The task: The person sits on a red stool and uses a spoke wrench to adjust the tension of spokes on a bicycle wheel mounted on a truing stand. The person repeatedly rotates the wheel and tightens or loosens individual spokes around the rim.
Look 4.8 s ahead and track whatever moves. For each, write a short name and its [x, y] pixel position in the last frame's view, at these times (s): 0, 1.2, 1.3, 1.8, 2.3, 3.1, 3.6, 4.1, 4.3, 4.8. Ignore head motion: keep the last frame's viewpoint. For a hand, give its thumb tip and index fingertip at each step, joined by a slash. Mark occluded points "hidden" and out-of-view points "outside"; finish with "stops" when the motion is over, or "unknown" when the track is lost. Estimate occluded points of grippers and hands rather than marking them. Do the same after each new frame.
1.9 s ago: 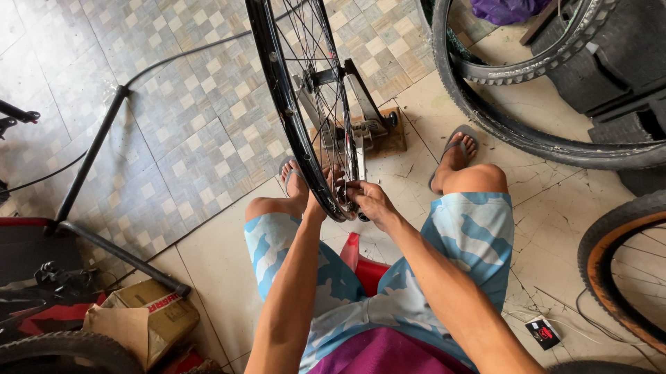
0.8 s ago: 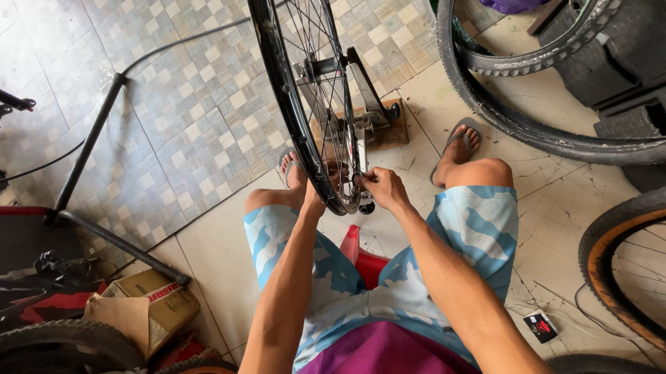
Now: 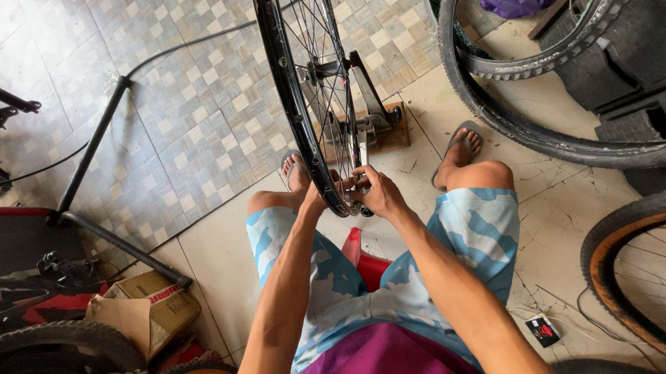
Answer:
small round metal spoke wrench: [352, 187] [349, 188] [350, 187] [348, 187] [375, 165] [352, 187] stops
left hand: [352, 181]/[338, 188] [333, 160]/[336, 177] [331, 154]/[337, 173] [337, 154]/[345, 166] [338, 156]/[348, 161] [349, 174]/[345, 172] [350, 175]/[335, 186] [352, 175]/[338, 181] [353, 180]/[334, 187] [351, 175]/[336, 179]
right hand: [350, 196]/[355, 174] [352, 193]/[351, 172] [353, 190]/[349, 177] [355, 185]/[355, 182] [373, 164]/[374, 167] [355, 184]/[354, 185] [353, 186]/[353, 180] [356, 194]/[355, 171] [357, 191]/[352, 171] [348, 196]/[355, 169]

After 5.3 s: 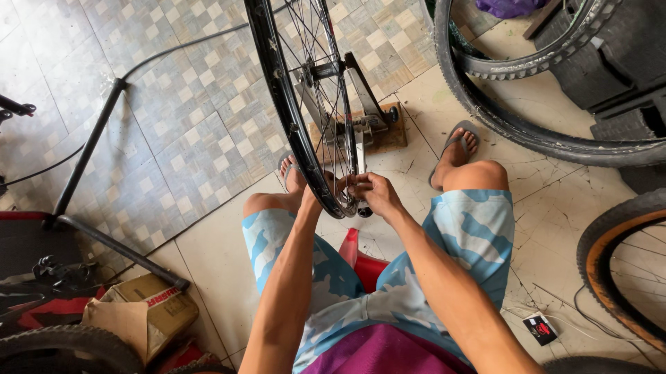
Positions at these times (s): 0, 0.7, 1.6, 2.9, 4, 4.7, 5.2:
small round metal spoke wrench: [346, 187] [344, 189] [348, 186] [352, 184] [347, 190] [344, 191] [362, 170]
left hand: [348, 177]/[334, 181] [341, 157]/[338, 153] [336, 160]/[342, 159] [350, 175]/[336, 175] [341, 163]/[327, 181] [339, 162]/[328, 182] [334, 159]/[335, 169]
right hand: [353, 190]/[350, 181] [351, 185]/[346, 185] [352, 183]/[354, 182] [350, 193]/[349, 168] [341, 196]/[350, 191] [345, 191]/[344, 203] [360, 174]/[359, 176]

